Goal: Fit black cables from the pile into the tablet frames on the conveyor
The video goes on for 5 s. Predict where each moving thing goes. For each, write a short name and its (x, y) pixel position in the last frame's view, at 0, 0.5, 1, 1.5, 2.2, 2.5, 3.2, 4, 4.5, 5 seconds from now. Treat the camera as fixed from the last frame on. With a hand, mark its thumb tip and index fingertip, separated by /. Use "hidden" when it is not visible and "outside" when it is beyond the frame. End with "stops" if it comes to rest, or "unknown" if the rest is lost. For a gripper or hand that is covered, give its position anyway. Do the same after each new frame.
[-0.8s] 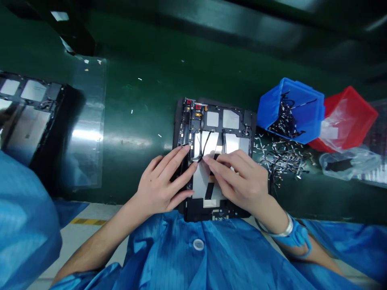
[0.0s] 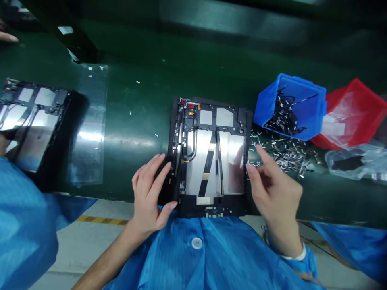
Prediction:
open tablet frame: (213, 160) (211, 156) (195, 32) (113, 17) stops
thin black cable: (195, 147) (217, 125) outside outside stops
thin black cable: hidden hidden hidden hidden hidden hidden hidden (250, 139) (285, 153) (275, 158)
left hand: (176, 200)/(173, 161) (168, 184)/(171, 154) (170, 36)/(162, 12) (176, 23)/(164, 6) (288, 139)/(289, 136) (282, 141)/(285, 140) (286, 157)/(279, 162) (266, 115)/(262, 120) (285, 148)/(270, 158) (278, 163)/(271, 162)
right hand: (246, 165)/(251, 142) (265, 167)/(263, 139) (292, 123)/(286, 126) (287, 112)/(279, 115) (326, 118)/(317, 123) (333, 113)/(329, 116) (273, 160)/(274, 159) (254, 144)/(256, 144) (296, 158)/(285, 156) (285, 161)/(281, 157)

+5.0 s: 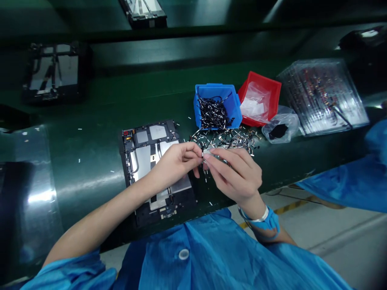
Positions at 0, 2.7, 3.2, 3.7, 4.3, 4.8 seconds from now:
thin black cable: (203, 159) hidden hidden hidden (122, 171) (125, 170)
left hand: (207, 162)/(203, 162) (100, 190)/(109, 178) (170, 167)/(186, 146) (179, 154)/(188, 125) (116, 203)/(117, 186) (128, 198)/(130, 180)

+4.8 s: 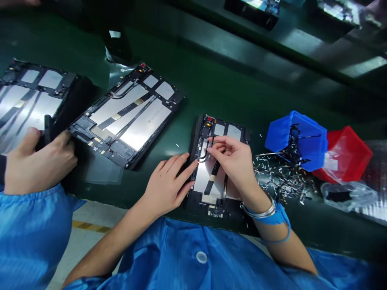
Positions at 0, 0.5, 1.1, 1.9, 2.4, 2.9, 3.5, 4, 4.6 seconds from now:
open tablet frame: (128, 115) (128, 115) (128, 115) (128, 115) (128, 115) (128, 115) (141, 120) (150, 141) (232, 195)
thin black cable: (123, 91) (123, 91) (123, 91) (123, 91) hidden hidden hidden (109, 93) (207, 192)
left hand: (193, 179)/(197, 162) (194, 178)/(197, 161) (194, 177)/(196, 162) (197, 180)/(201, 163) (115, 107)/(89, 87) (97, 89)/(88, 74) (122, 107)/(112, 104) (124, 137)/(106, 120) (192, 209)/(190, 198)
right hand: (207, 148)/(206, 140) (208, 149)/(205, 141) (218, 145)/(212, 137) (220, 150)/(211, 142) (250, 173)/(240, 168) (226, 152)/(221, 156) (248, 159)/(244, 165) (287, 187)/(281, 190) (282, 204)/(282, 209)

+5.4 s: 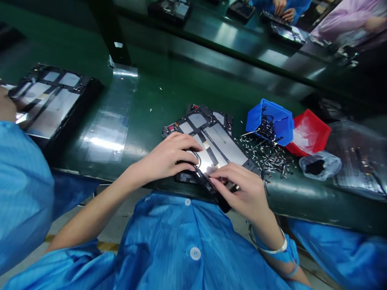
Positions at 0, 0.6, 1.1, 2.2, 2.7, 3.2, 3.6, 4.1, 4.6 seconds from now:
thin black cable: (197, 158) (207, 160) (209, 159) (207, 154) (206, 156) (197, 159) (196, 158) stops
left hand: (198, 167)/(198, 168) (206, 157)/(204, 162) (207, 151)/(206, 156) (207, 151)/(206, 153) (207, 154)/(207, 155) (184, 185)/(194, 171) (181, 186)/(200, 174) (183, 184)/(198, 171) (188, 186)/(197, 173)
right hand: (214, 177)/(210, 181) (211, 166)/(209, 170) (213, 160)/(207, 161) (216, 155)/(208, 158) (214, 155)/(211, 158) (203, 176)/(198, 175) (210, 176)/(203, 172) (212, 174)/(203, 170) (214, 175)/(202, 172)

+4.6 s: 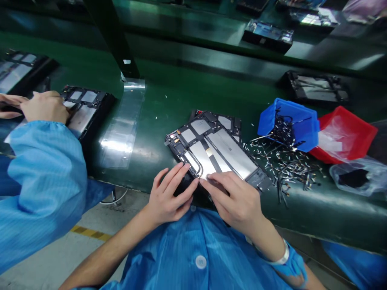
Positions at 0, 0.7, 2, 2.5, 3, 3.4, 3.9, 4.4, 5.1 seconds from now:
open tablet frame: (216, 159) (216, 159) (231, 137) (208, 62) (166, 37) stops
thin black cable: (198, 164) (198, 164) (197, 113) (200, 52) (197, 45) (197, 45) hidden hidden hidden
thin black cable: hidden hidden hidden hidden hidden hidden (259, 154) (256, 143) (279, 161)
left hand: (189, 194)/(197, 182) (185, 195)/(196, 184) (194, 194)/(180, 157) (192, 76)/(191, 71) (198, 77)/(198, 62) (212, 100)/(212, 105) (215, 105)/(216, 107) (214, 105)/(216, 108) (296, 177)/(265, 178)
right hand: (214, 185)/(202, 181) (233, 184)/(221, 180) (280, 162)/(267, 148) unknown

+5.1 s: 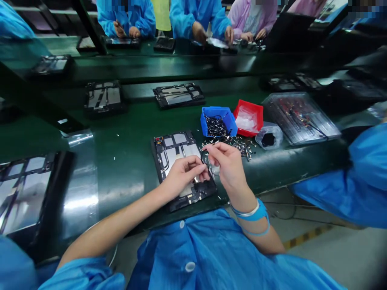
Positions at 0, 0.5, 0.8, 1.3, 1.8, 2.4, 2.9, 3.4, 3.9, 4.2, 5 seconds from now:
open tablet frame: (178, 95) (178, 95) (175, 93) (177, 93) (177, 119) (178, 168) (180, 165) stops
thin black cable: (204, 159) (207, 154) (217, 140) (218, 144) (211, 145) (215, 144) (170, 164) (154, 169) (156, 165) stops
left hand: (212, 166)/(205, 173) (198, 151)/(202, 163) (157, 92)/(151, 91) (157, 82)/(155, 86) unknown
right hand: (206, 145)/(207, 153) (207, 152)/(210, 154) (221, 136)/(221, 136) (220, 140)/(218, 144) (214, 143)/(212, 145) (217, 138)/(220, 138) (171, 157)/(172, 150) (153, 167)/(153, 164) (157, 160)/(156, 158) (168, 170)/(159, 170) (169, 163)/(161, 165)

